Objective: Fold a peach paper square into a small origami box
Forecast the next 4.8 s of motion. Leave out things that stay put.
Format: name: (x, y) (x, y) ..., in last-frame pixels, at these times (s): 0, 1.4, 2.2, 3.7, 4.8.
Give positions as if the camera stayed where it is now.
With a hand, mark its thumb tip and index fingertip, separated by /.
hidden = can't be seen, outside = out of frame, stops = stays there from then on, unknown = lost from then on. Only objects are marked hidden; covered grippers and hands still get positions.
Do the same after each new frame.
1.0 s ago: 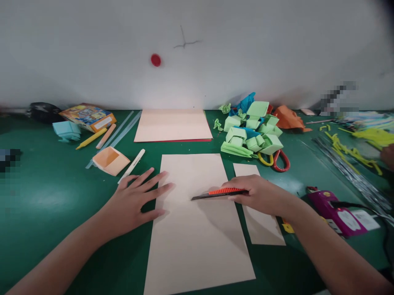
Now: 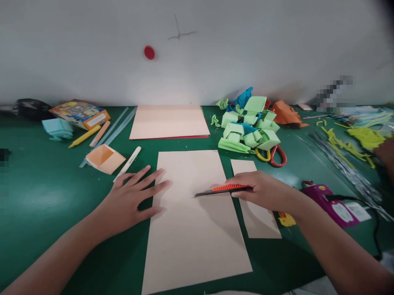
orange and black utility knife: (225, 189) (234, 188) (239, 188) (228, 190) (236, 173)
right hand: (233, 192)/(219, 188) (242, 192)/(231, 190) (245, 191)/(235, 189) (235, 193)/(223, 188) (240, 178)/(233, 173)

